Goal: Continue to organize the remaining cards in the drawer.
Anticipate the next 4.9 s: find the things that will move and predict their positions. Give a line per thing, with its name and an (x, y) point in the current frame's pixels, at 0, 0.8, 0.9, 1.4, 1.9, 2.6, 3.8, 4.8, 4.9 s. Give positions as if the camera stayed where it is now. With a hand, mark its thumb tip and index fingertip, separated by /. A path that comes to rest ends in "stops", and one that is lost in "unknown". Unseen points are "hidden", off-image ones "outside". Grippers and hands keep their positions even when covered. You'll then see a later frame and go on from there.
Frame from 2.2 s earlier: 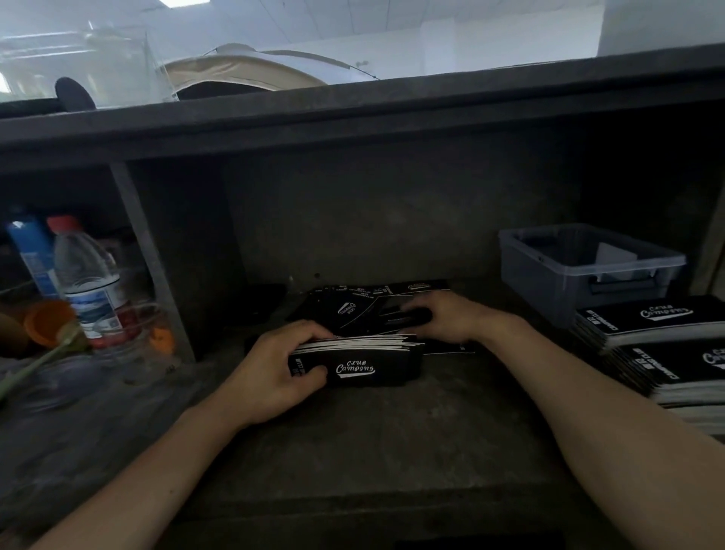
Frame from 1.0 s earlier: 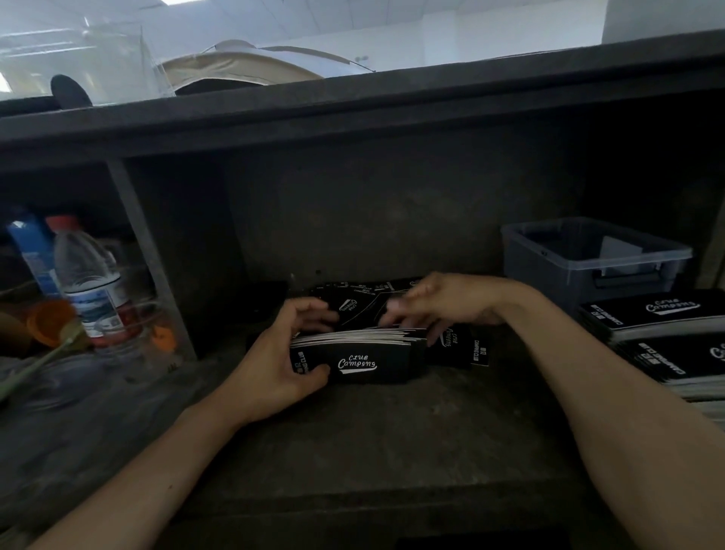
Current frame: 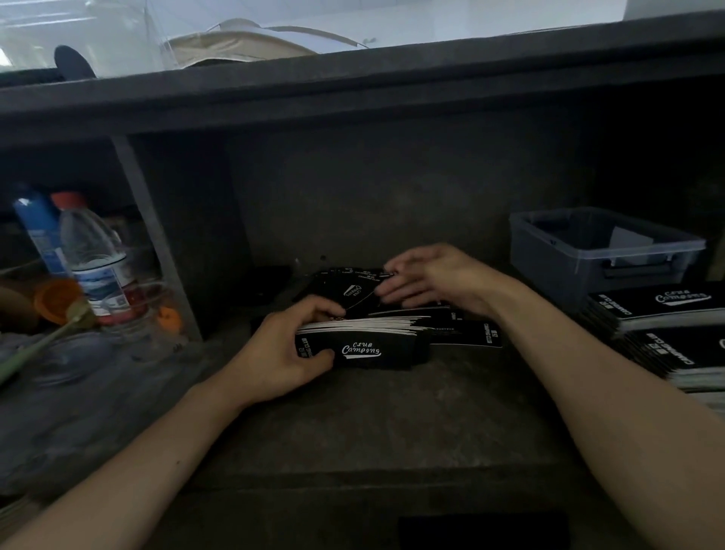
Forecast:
black printed card: (470, 332) (428, 254) (420, 249) hidden hidden hidden hidden hidden hidden
black printed card: hidden (451, 326) (451, 326) (451, 326) (451, 326) (451, 326) (378, 304) hidden hidden
black printed card: hidden hidden hidden hidden hidden hidden hidden (399, 304) (398, 284)
left hand: (336, 353)/(344, 310) (335, 352)/(342, 332) (335, 352)/(342, 331) (335, 353)/(346, 309) (335, 353)/(341, 321) (335, 353)/(343, 321) (338, 355)/(327, 304) (337, 354)/(346, 318) (338, 355)/(344, 320)
right hand: (394, 276)/(384, 278) (425, 229)/(426, 240) (415, 240)/(430, 247) (409, 273)/(401, 270) (444, 302)/(446, 286) (445, 298)/(397, 289) (371, 297)/(368, 304) (412, 302)/(418, 299) (416, 289)/(414, 289)

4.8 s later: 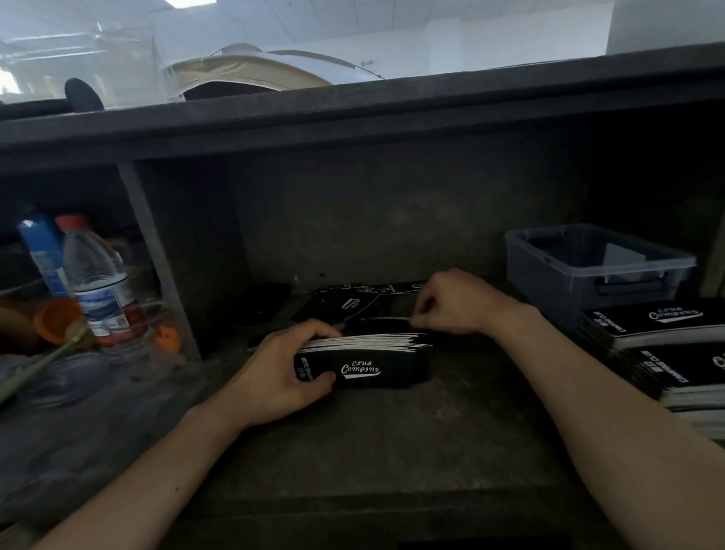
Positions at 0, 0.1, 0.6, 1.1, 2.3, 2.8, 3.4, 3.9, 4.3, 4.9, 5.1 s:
thick stack of black cards: (361, 361) (361, 361) (350, 356) (339, 356) (356, 368) stops
loose pile of black cards: (365, 304) (365, 304) (365, 304) (322, 299) (418, 325) stops
black printed card: (397, 322) (395, 302) hidden hidden hidden hidden hidden hidden hidden hidden hidden
black printed card: hidden hidden hidden hidden (416, 296) (380, 291) (373, 336) hidden hidden hidden hidden
black printed card: hidden hidden hidden hidden hidden hidden hidden (412, 323) (398, 320) (399, 303) (390, 305)
left hand: (336, 374)/(344, 337) (336, 375)/(342, 340) (327, 372)/(328, 340) (312, 369)/(311, 344) (326, 378)/(331, 350) (331, 378)/(329, 344) (331, 381)/(345, 320) (339, 378)/(344, 337) (339, 379)/(337, 347) (337, 376)/(335, 341) (338, 378)/(333, 321)
right hand: (410, 320)/(416, 316) (414, 307)/(412, 307) (381, 298)/(370, 282) (333, 319)/(348, 303) (417, 297)/(429, 270) (400, 281)/(419, 274) (395, 322)/(383, 329) (418, 316)/(410, 302) (406, 317)/(399, 289) (403, 302)/(390, 263) (409, 280)/(411, 267)

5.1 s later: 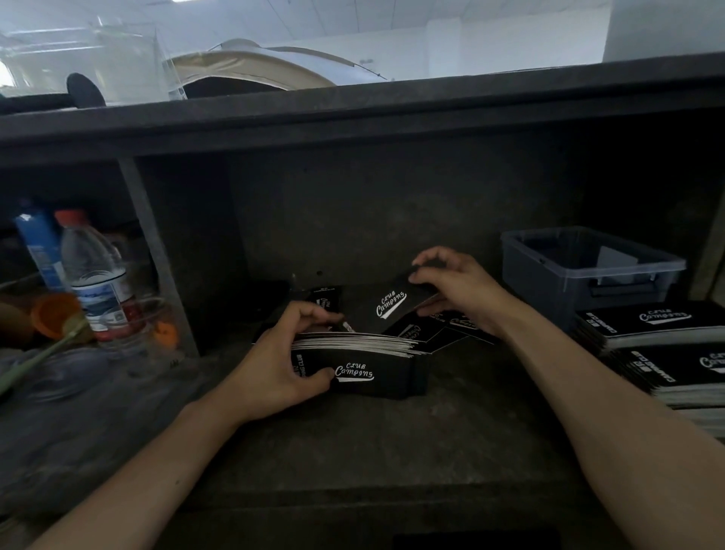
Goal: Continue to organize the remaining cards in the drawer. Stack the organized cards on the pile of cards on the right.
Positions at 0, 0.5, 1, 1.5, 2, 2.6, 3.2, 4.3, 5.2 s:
thick stack of black cards: (358, 364) (357, 363) (357, 365) (356, 358) (355, 356) (355, 357) (355, 358) (362, 343) (609, 314)
black printed card: hidden (421, 326) (414, 331) (419, 272) (371, 324) hidden hidden hidden hidden
left hand: (336, 375)/(332, 318) (336, 380)/(348, 324) (340, 383)/(351, 333) (339, 374)/(344, 344) (337, 374)/(332, 319) (336, 374)/(344, 335) (337, 374)/(343, 336) (350, 376)/(355, 320) (653, 316)/(634, 310)
right hand: (407, 279)/(409, 267) (426, 346)/(401, 320) (415, 341)/(406, 323) (414, 277)/(434, 229) (393, 295)/(392, 307) (431, 310)/(439, 308) (421, 337)/(432, 299) (386, 355)/(388, 306) outside

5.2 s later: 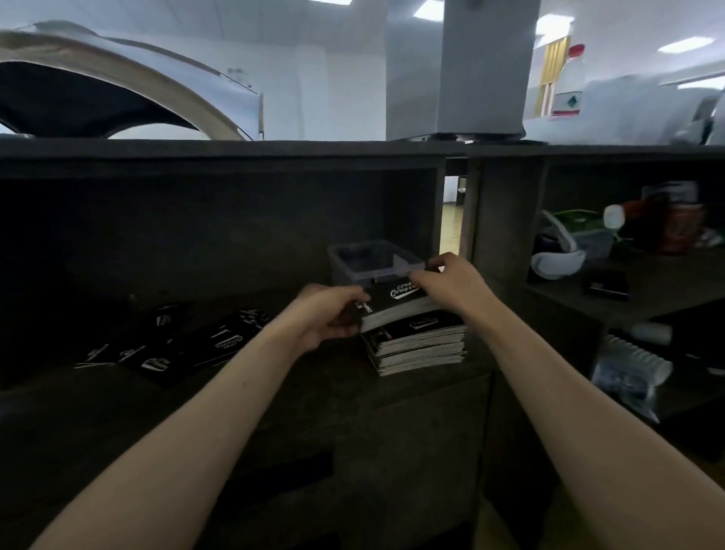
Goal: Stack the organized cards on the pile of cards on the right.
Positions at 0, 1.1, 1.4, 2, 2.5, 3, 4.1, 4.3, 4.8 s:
thick stack of black cards: (399, 302) (442, 316) stops
loose pile of black cards: (187, 342) (160, 335) (165, 332) (164, 327) (165, 334) (135, 305) stops
thin stack of black cards: hidden hidden hidden hidden (207, 329) (184, 326) (176, 310) (187, 323) (183, 330)
left hand: (370, 298)/(367, 296) (187, 360)/(161, 331) (184, 366)/(188, 327) (177, 369)/(179, 321) (179, 360)/(177, 317) (165, 335)/(178, 318) (148, 315)/(168, 316) (168, 337)/(174, 326) (153, 337)/(165, 329)
right hand: (409, 272)/(421, 273) (200, 351)/(221, 317) (215, 347)/(217, 320) (222, 341)/(202, 321) (225, 336)/(219, 313) (203, 301)/(217, 304) (214, 326)/(216, 308) (224, 311)/(236, 291) (265, 338)/(264, 315)

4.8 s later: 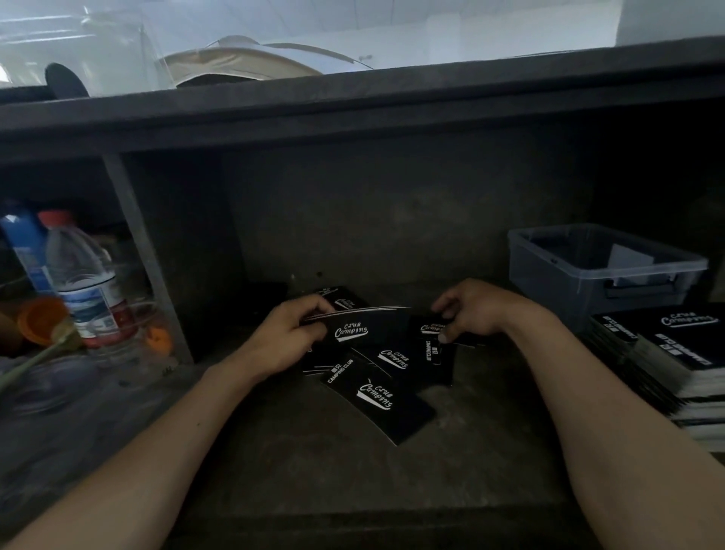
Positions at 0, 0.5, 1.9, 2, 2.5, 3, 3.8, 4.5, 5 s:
thin stack of black cards: (355, 327) (356, 327) (362, 342) (363, 342) (361, 341) (361, 343) (355, 346) (355, 347) (357, 336)
black printed card: (436, 329) (382, 314) hidden hidden hidden hidden hidden hidden hidden
black printed card: (394, 359) (394, 359) (391, 329) hidden hidden hidden hidden hidden hidden
black printed card: hidden hidden hidden hidden (435, 305) (395, 303) hidden hidden hidden
black printed card: hidden hidden hidden hidden hidden hidden (425, 338) (421, 325) (365, 308)
left hand: (323, 331)/(337, 323) (332, 337)/(332, 290) (341, 346)/(337, 308) (340, 346)/(346, 313) (338, 344)/(342, 335) (341, 351)/(335, 305) (337, 351)/(339, 349) (337, 350)/(334, 349) (343, 338)/(327, 285)
right hand: (442, 346)/(434, 314) (391, 302)/(384, 288) (409, 277)/(400, 296) (414, 298)/(420, 290) (438, 297)/(438, 286) (396, 295)/(402, 296) (422, 315)/(418, 310) (419, 334)/(417, 314) (396, 304)/(387, 307)

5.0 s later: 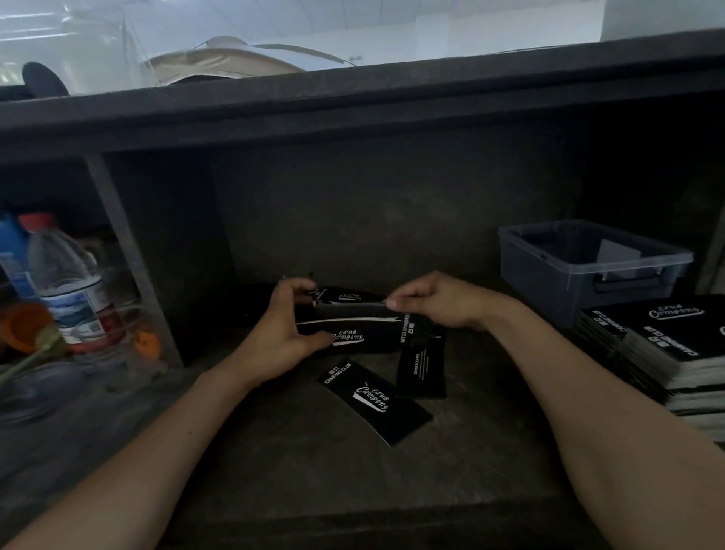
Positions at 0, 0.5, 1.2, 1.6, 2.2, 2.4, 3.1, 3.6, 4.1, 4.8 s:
thin stack of black cards: (349, 336) (344, 329) (341, 329) (342, 334) (344, 334) (336, 330) (332, 331) (334, 333) (334, 333) (346, 338)
black printed card: hidden (398, 318) (395, 272) (396, 259) (373, 329) hidden hidden hidden hidden hidden
black card with small text: (423, 366) (423, 366) (423, 366) (423, 366) (423, 366) (423, 366) (412, 349) (442, 349) (449, 349) (376, 321)
left hand: (335, 337)/(318, 285) (322, 334)/(330, 312) (318, 340)/(328, 318) (322, 341)/(325, 325) (326, 343)/(338, 322) (320, 335)/(325, 327) (308, 335)/(315, 332) (312, 338)/(322, 331) (318, 338)/(323, 331) (320, 344)/(331, 301)
right hand: (388, 303)/(378, 306) (407, 320)/(398, 308) (426, 246)/(428, 242) (433, 254)/(439, 240) (398, 337)/(378, 327) (411, 331)/(398, 312) (384, 346)/(418, 319) (421, 359)/(421, 323) (422, 364)/(407, 331) (386, 294)/(370, 294)

